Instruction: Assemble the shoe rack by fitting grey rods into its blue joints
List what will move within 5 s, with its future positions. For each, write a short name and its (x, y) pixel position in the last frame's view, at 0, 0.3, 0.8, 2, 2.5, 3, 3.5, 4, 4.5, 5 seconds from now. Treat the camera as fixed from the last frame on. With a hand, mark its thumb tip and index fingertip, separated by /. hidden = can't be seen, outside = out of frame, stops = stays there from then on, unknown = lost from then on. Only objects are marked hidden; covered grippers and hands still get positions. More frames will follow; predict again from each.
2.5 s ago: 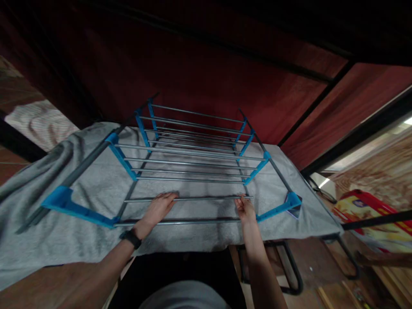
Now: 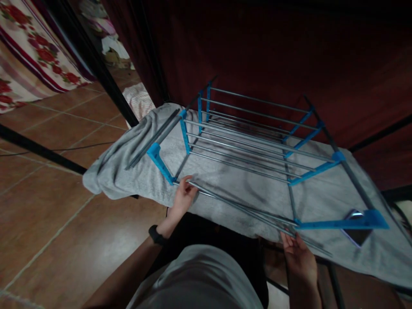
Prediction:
grey metal rod: (248, 213) (245, 211) (235, 203) (233, 203) (232, 202) (248, 206) (277, 211) (264, 209) (268, 211) (278, 203)
left hand: (197, 188)/(194, 180) (203, 189)/(202, 184) (209, 187)/(202, 190) (221, 196)/(216, 194) (218, 197)/(212, 197) (217, 200)/(218, 199) (228, 210)/(228, 201) (231, 210)/(233, 205) (232, 212)/(237, 208) (236, 213)/(240, 210)
right hand: (296, 235)/(296, 232) (289, 231)/(290, 230) (286, 230)/(288, 230) (283, 229)/(283, 231) (292, 226)/(291, 230) (301, 224)/(299, 221) (337, 223)/(332, 221) (317, 211)/(315, 206) (274, 214)/(275, 205) (265, 209)/(262, 202)

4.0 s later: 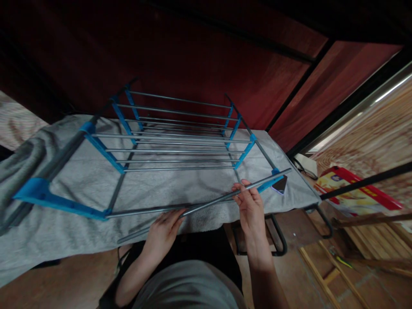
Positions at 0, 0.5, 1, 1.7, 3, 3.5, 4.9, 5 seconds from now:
grey metal rod: (211, 203) (215, 202) (220, 192) (239, 160) (182, 200) (190, 207) (185, 205) (185, 206)
left hand: (183, 218)/(186, 211) (186, 218)/(191, 212) (189, 218)/(193, 213) (187, 215)/(191, 213) (177, 205)/(177, 197) (172, 205)/(171, 203) (165, 210)/(157, 214) (166, 210)/(158, 214)
right hand: (244, 187)/(244, 183) (217, 203)/(218, 195) (208, 203)/(206, 198) (217, 194)/(215, 184) (202, 211)/(193, 202) (204, 211)/(196, 204) (249, 204)/(266, 197) (254, 206)/(261, 202)

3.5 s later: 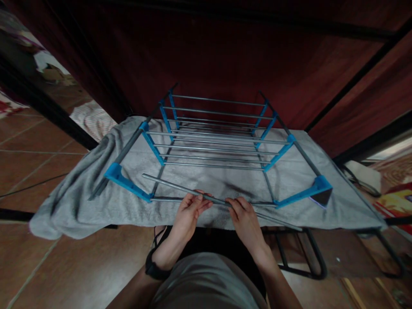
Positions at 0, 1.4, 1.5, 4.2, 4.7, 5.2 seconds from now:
grey metal rod: (219, 202) (213, 200) (213, 200) (213, 204) (213, 204) (207, 201)
left hand: (204, 197)/(201, 195) (196, 201)/(188, 203) (196, 201)/(190, 204) unknown
right hand: (231, 208)/(224, 201) (280, 210)/(303, 206) (286, 213)/(295, 210) (275, 199)/(276, 202) stops

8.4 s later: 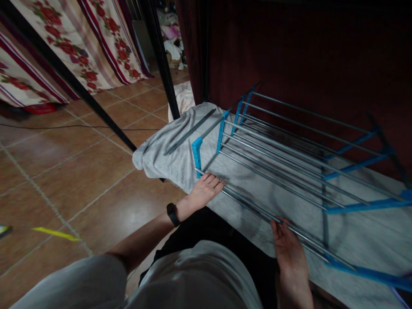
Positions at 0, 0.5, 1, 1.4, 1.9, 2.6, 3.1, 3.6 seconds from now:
left hand: (217, 187)/(224, 184) (221, 184)/(226, 182) (223, 182)/(230, 180) (223, 183)/(230, 180) (221, 186)/(229, 182) (218, 188)/(227, 185) (196, 172)/(191, 164) (200, 172)/(202, 170)

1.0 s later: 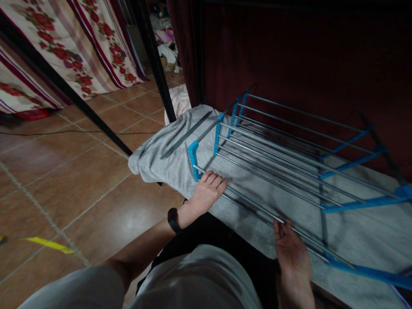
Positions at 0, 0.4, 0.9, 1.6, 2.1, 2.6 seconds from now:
left hand: (221, 185)/(227, 182) (220, 185)/(228, 182) (219, 188)/(226, 184) (216, 190)/(225, 187) (193, 175)/(188, 168) (197, 174)/(200, 172)
right hand: (288, 227)/(292, 227) (287, 225)/(291, 226) (284, 226)/(287, 226) (280, 225)/(284, 226) (279, 225)/(281, 222) (278, 224)/(281, 224)

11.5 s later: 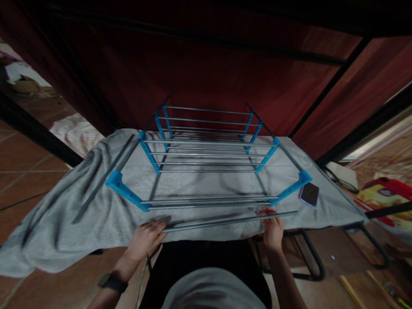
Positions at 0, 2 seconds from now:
left hand: (166, 231)/(166, 230) (178, 222)/(186, 216)

